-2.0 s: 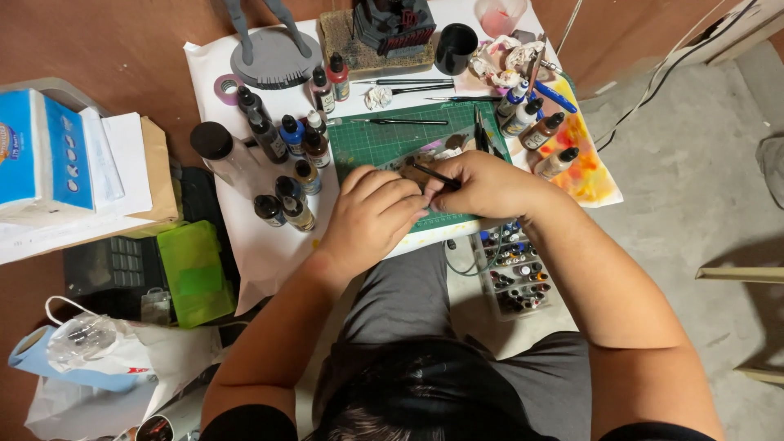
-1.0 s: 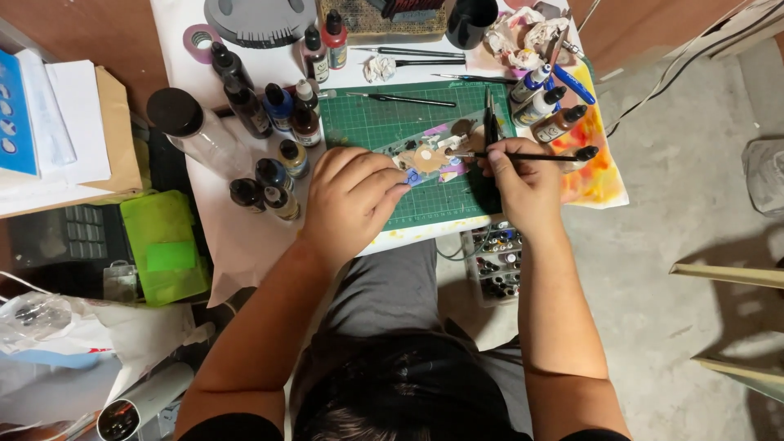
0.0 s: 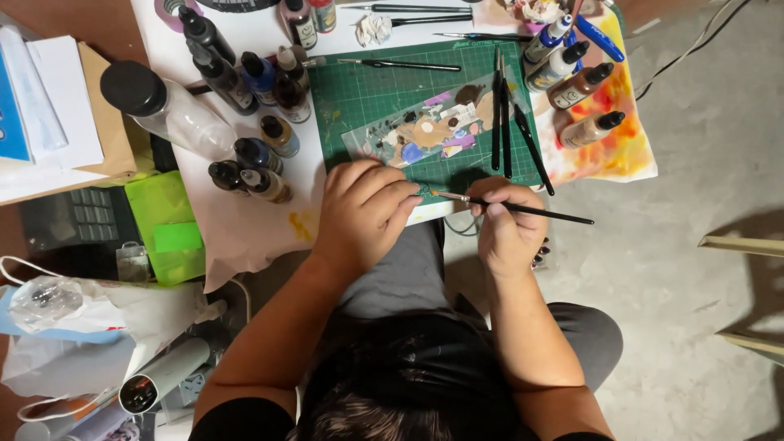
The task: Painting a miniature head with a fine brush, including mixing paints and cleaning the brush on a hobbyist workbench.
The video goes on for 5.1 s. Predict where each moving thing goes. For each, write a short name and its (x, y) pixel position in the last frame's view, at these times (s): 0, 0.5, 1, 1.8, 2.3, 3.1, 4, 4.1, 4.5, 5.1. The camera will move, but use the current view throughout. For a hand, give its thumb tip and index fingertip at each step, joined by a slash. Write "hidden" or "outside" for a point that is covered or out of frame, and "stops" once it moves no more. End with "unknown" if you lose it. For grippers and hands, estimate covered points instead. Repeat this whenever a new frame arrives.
black-handled paintbrush: (512, 207) (515, 198) (506, 208) (503, 218) (503, 218) (523, 214) (514, 237) (514, 233) (520, 227) (498, 215)
tiny miniature head: (421, 191) (419, 191) (421, 191) (418, 190) (418, 187) (416, 195) (410, 203) stops
right hand: (490, 201)/(486, 199) (492, 194)/(487, 193) (481, 201)/(480, 199) (476, 210)/(473, 209) (477, 208)/(473, 207) (500, 211)/(496, 205) (489, 227)/(485, 223) (490, 225)/(486, 220) (494, 221)/(491, 216) (454, 211)/(467, 202)

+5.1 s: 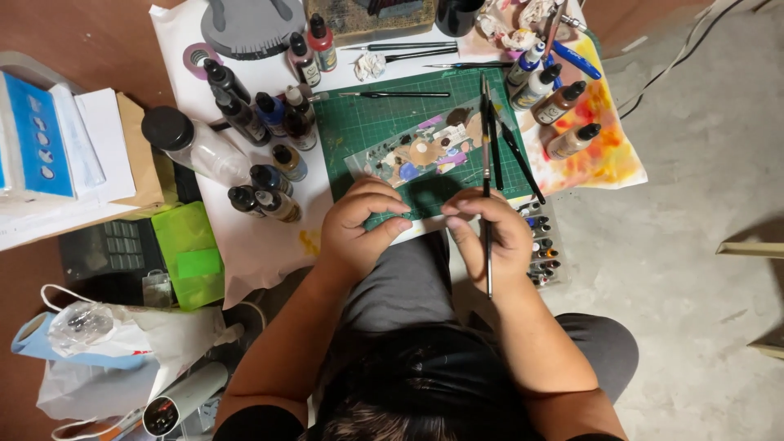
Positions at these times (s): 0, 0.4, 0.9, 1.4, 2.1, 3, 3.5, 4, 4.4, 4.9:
black-handled paintbrush: (488, 220) (480, 219) (488, 218) (513, 247) (500, 250) (505, 249) stops
tiny miniature head: (410, 217) (430, 222) (438, 226) (414, 210) stops
left hand: (412, 219)/(408, 211) (425, 227)/(421, 217) (431, 231)/(432, 227) (410, 208)/(413, 207) stops
right hand: (447, 219)/(458, 210) (438, 221)/(451, 211) (446, 221)/(464, 211) (489, 241)/(494, 231) (474, 238)/(470, 234) (479, 238)/(473, 231) (482, 237)/(476, 232) (477, 239)/(473, 235) (479, 237)/(476, 234) (480, 231)/(474, 229)

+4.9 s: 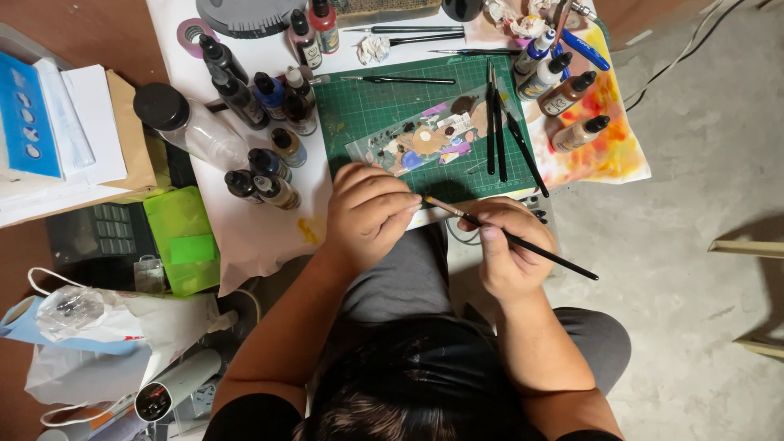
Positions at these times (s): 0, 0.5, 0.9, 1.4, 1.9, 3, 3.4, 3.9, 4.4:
black-handled paintbrush: (512, 238) (511, 240) (509, 237) (526, 234) (517, 244) (502, 264) (511, 260) (514, 251) (540, 258)
left hand: (414, 197)/(418, 201) (414, 197)/(418, 201) (415, 197)/(418, 202) (412, 201)/(416, 205) (410, 201)/(414, 206) (421, 211)/(419, 213) (421, 212)/(419, 212) (420, 214)/(417, 214) (424, 210)/(424, 216)
right hand: (486, 223)/(479, 221) (483, 227)/(478, 224) (486, 224)/(479, 221) (508, 226)/(499, 218) (488, 233)/(490, 227) (480, 256)/(480, 246) (483, 250)/(482, 240) (490, 238)/(488, 229) (514, 243)/(509, 237)

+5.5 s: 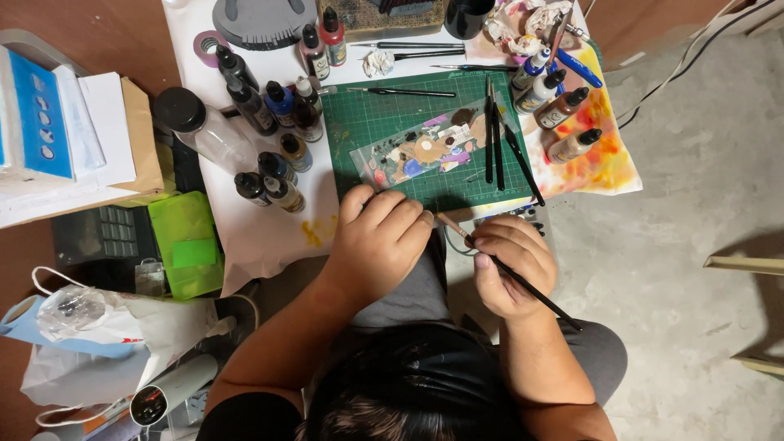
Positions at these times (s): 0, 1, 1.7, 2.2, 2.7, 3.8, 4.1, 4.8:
black-handled paintbrush: (510, 272) (551, 255) (517, 240) (521, 241) (514, 236) (529, 223) (522, 200) (502, 161)
tiny miniature head: (435, 218) (441, 229) (458, 234) (461, 223) (464, 220) (435, 217) (417, 204) (414, 201)
left hand: (429, 214)/(429, 220) (437, 232)/(435, 236) (453, 241)/(458, 229) (454, 236)/(456, 213) (459, 225)/(461, 211) (432, 211)/(433, 207) (415, 201)/(417, 195) (412, 197)/(413, 192)
right hand: (479, 252)/(475, 246) (524, 234)/(520, 220) (472, 235)/(489, 229) (477, 230)/(491, 228) (464, 235)/(481, 221) (533, 208)/(499, 198) (499, 184)/(503, 178) (480, 150)/(481, 146)

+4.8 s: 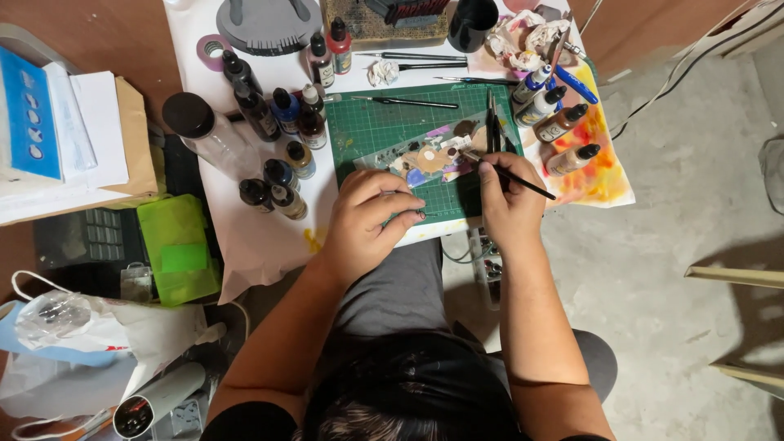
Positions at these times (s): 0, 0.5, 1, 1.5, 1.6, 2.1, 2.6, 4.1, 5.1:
black-handled paintbrush: (506, 174) (543, 224) (504, 264) (499, 264) (504, 263) (498, 265) (488, 263) (470, 264) (554, 299)
tiny miniature head: (423, 213) (421, 214) (420, 210) (420, 209) (421, 208) (419, 208) (420, 205) (421, 203) (434, 231)
left hand: (421, 209)/(422, 204) (419, 208)/(422, 202) (419, 205)/(422, 200) (418, 205)/(421, 201) (418, 204)/(421, 200) (417, 205)/(421, 198) (419, 204)/(418, 198) (420, 203)/(417, 198) (430, 237)/(443, 227)
right hand: (485, 163)/(486, 159) (518, 208)/(512, 206) (477, 246)/(473, 243) (473, 243)/(469, 241) (475, 241)/(471, 239) (473, 245)/(469, 242) (475, 253)/(472, 238) (454, 254)/(451, 239) (522, 292)/(527, 282)

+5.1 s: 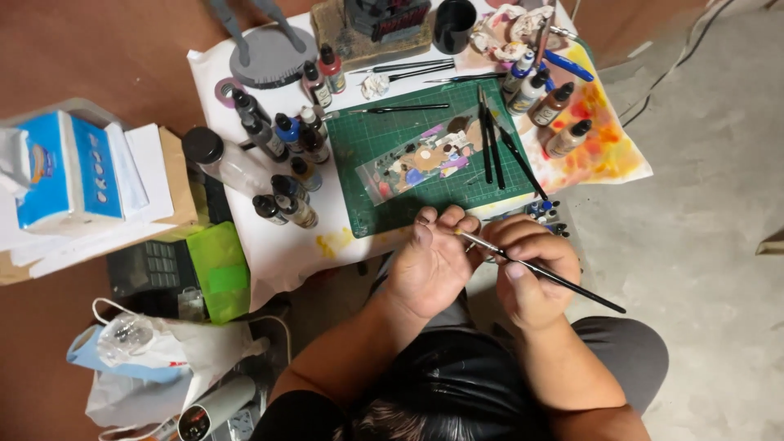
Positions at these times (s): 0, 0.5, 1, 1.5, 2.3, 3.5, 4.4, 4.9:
black-handled paintbrush: (539, 271) (519, 280) (518, 278) (519, 277) (527, 255) (552, 196) (492, 223) (490, 224)
tiny miniature head: (423, 220) (435, 219) (438, 218) (438, 218) (434, 211) (452, 210) (448, 220) (455, 226)
left hand: (420, 227)/(430, 215) (428, 220)/(438, 209) (433, 221)/(442, 210) (435, 221)/(444, 210) (426, 213)/(441, 208) (451, 213)/(458, 206) (426, 193)/(426, 211) (450, 208)/(438, 215)
right hand: (507, 268)/(512, 258) (487, 266)/(489, 260) (487, 261)/(487, 257) (488, 261)/(488, 256) (514, 251)/(508, 237) (558, 194)/(541, 189) (453, 224)/(467, 216) (449, 228)/(464, 223)

